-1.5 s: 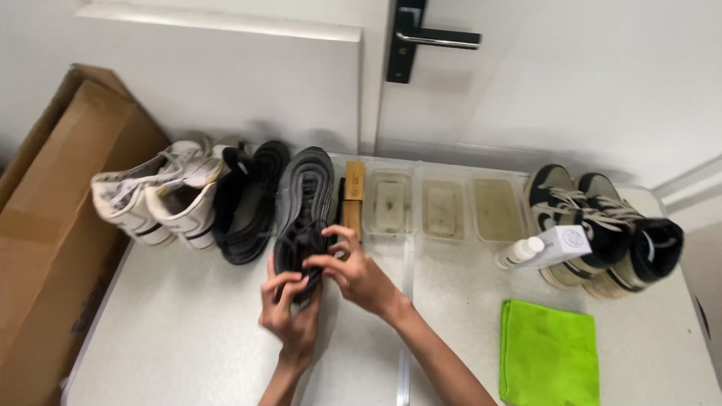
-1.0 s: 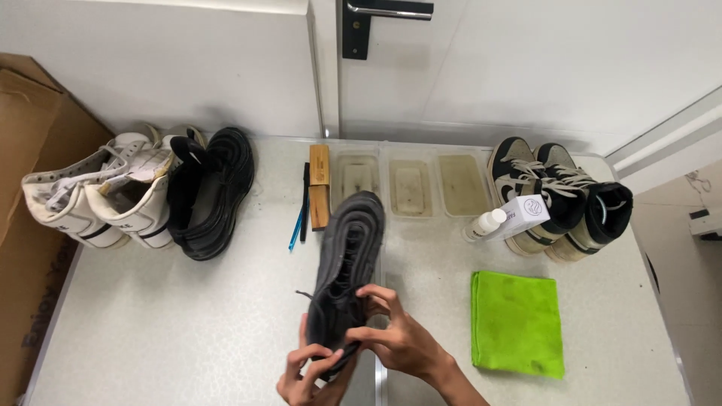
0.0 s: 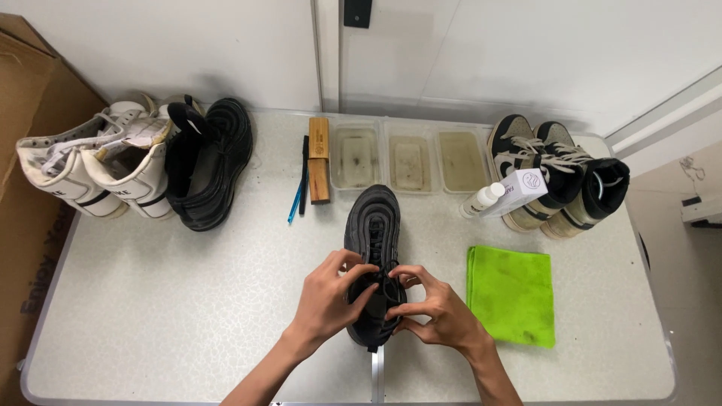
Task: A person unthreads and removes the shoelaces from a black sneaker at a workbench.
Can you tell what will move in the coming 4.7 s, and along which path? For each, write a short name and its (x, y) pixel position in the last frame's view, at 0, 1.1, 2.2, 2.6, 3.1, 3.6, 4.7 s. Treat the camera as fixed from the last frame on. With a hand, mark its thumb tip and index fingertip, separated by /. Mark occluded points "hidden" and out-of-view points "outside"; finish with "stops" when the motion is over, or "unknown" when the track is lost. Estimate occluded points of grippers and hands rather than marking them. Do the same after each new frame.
black shoelace: (376, 259) (362, 270) (365, 267) (348, 262) (356, 259) (344, 255) (332, 247)
left hand: (376, 284)/(374, 268) (368, 257)/(369, 240) (394, 245)/(386, 281) (332, 207)/(333, 237) (394, 247)/(394, 260) (363, 220)/(346, 253) (308, 201)/(298, 202)
right hand: (392, 320)/(385, 317) (381, 276)/(384, 269) (389, 288)/(382, 252) (371, 287)/(371, 255) (373, 298)/(370, 256) (380, 292)/(372, 256) (381, 298)/(383, 261)

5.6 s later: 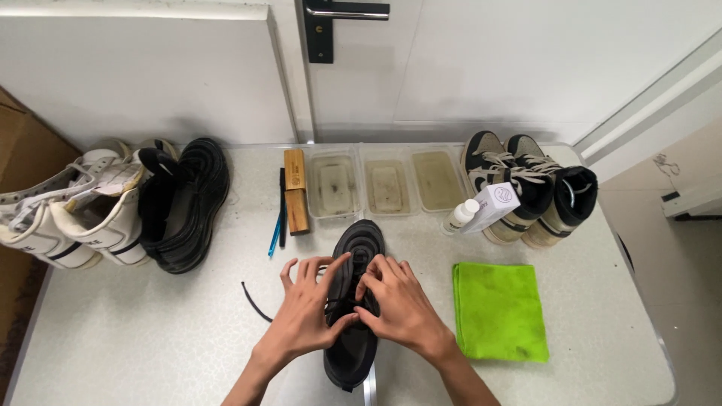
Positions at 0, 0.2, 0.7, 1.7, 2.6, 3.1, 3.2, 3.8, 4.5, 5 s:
black shoelace: (352, 291) (353, 291) (358, 286) (351, 286) (336, 298) (349, 291) (360, 283) (380, 299) (354, 285) (354, 288)
left hand: (360, 315)/(350, 255) (347, 304)/(350, 262) (346, 308)/(351, 268) (347, 306)/(355, 273) (336, 306)/(338, 285) (338, 302)/(340, 285) (337, 304)/(343, 290) (340, 308)/(345, 296) (330, 306)/(342, 285) (333, 304)/(343, 286)
right hand: (357, 312)/(362, 296) (355, 301)/(354, 296) (393, 266)/(401, 267) (346, 287)/(356, 285) (346, 307)/(343, 282) (370, 271)/(359, 274) (402, 244)/(391, 247) (393, 292)/(397, 283) (357, 288)/(358, 290) (351, 288)/(353, 265)

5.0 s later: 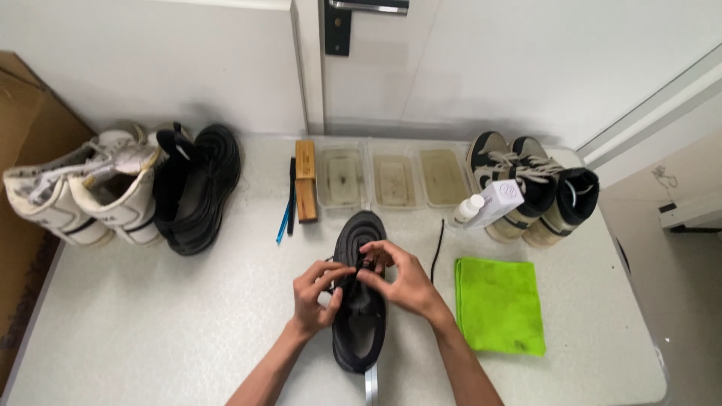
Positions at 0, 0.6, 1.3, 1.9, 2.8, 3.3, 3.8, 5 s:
black shoelace: (361, 274) (371, 271) (353, 272) (396, 249) (353, 276) (397, 263) (373, 259) (356, 253)
left hand: (342, 287)/(352, 271) (352, 294)/(348, 265) (339, 288)/(309, 264) (341, 287)/(323, 268) (338, 290)/(318, 275) (344, 292)/(335, 251) (345, 291)/(364, 270) (349, 253)/(340, 273)
right hand: (358, 274)/(361, 252) (380, 247)/(382, 254) (356, 278)/(348, 269) (431, 204)/(431, 195) (353, 271)/(345, 272) (403, 232)/(398, 224) (378, 233)/(366, 236) (372, 296)/(371, 256)

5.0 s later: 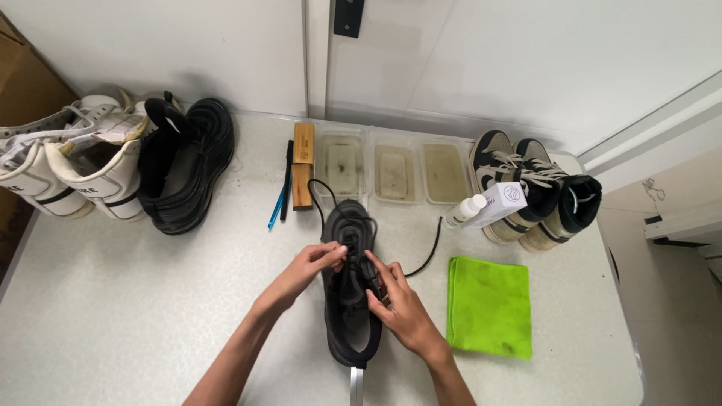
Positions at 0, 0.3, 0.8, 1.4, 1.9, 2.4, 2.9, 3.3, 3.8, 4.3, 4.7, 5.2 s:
black shoelace: (353, 248) (360, 252) (352, 243) (369, 251) (371, 240) (357, 241) (348, 246) (362, 250) (359, 248) (355, 249) stops
left hand: (346, 248)/(335, 268) (363, 279)/(350, 269) (340, 237)/(334, 230) (371, 260)/(373, 264) (360, 269)/(375, 242) (351, 235)/(358, 201) (314, 265)/(323, 228) (359, 280)/(368, 226) (343, 272)/(358, 227) (337, 266)/(349, 226) (343, 265)/(350, 228) (345, 265)/(349, 228)
right hand: (366, 293)/(367, 251) (371, 295)/(375, 253) (376, 295)/(375, 258) (378, 294)/(396, 257) (376, 299)/(388, 253) (375, 297)/(388, 253) (370, 291)/(371, 259) (361, 263)/(370, 259) (365, 236)/(366, 261) (358, 268)/(358, 260) (360, 258)/(349, 258) (355, 261)/(349, 262)

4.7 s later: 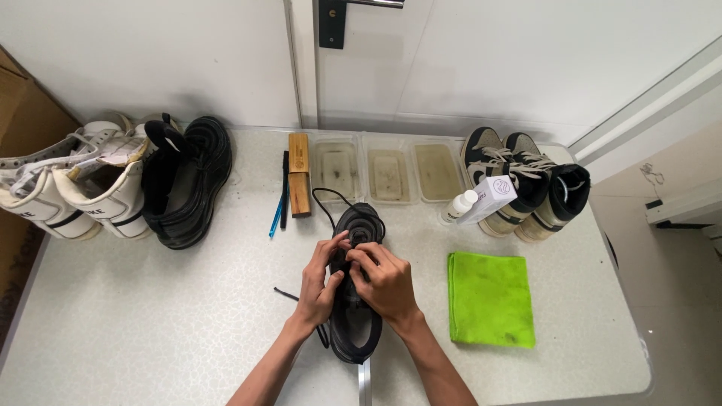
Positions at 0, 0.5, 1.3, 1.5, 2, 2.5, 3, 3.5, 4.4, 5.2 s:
black shoelace: (350, 250) (350, 251) (355, 247) (349, 248) (368, 241) (351, 252) (389, 247) (381, 245) (376, 253) (372, 271)
left hand: (341, 267)/(346, 231) (343, 266)/(345, 231) (345, 268)/(343, 231) (344, 267)/(342, 229) (341, 267)/(343, 231) (344, 267)/(346, 233) (341, 268)/(345, 234) (341, 266)/(353, 247) (339, 269)/(337, 239) (351, 266)/(352, 259)
right hand: (357, 259)/(347, 260) (353, 262)/(347, 263) (378, 256)/(361, 242) (350, 267)/(345, 262) (408, 208)/(404, 211) (354, 260)/(352, 256) (464, 226)/(470, 224) (426, 239)/(469, 221) (393, 247)/(392, 244) (372, 288)/(381, 293)

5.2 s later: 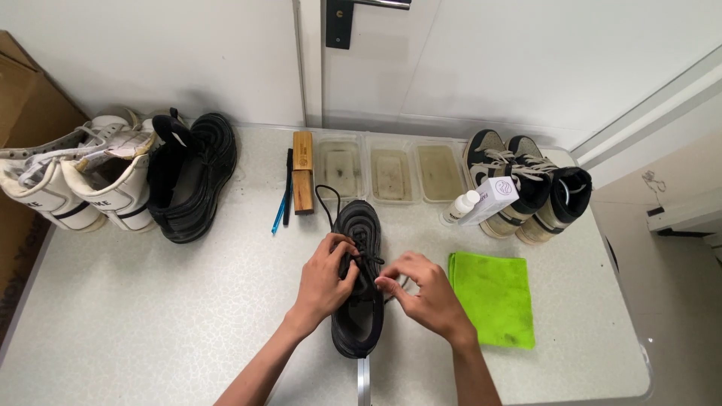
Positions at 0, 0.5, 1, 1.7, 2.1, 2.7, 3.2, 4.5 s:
black shoelace: (375, 266) (373, 262) (401, 260) (407, 289) (400, 304) (400, 313) (394, 314) (404, 287)
left hand: (353, 262)/(354, 255) (353, 261)/(356, 259) (353, 263)/(361, 260) (346, 262)/(350, 262) (349, 257)/(357, 258) (352, 252)/(354, 255) (357, 235)/(348, 240) (369, 260)/(370, 233)
right hand: (374, 283)/(383, 289) (370, 255)/(368, 257) (438, 240)/(431, 236) (475, 236)/(462, 252) (388, 270)/(384, 289) (365, 259)/(352, 241) (358, 256)/(354, 249) (384, 233)/(361, 241)

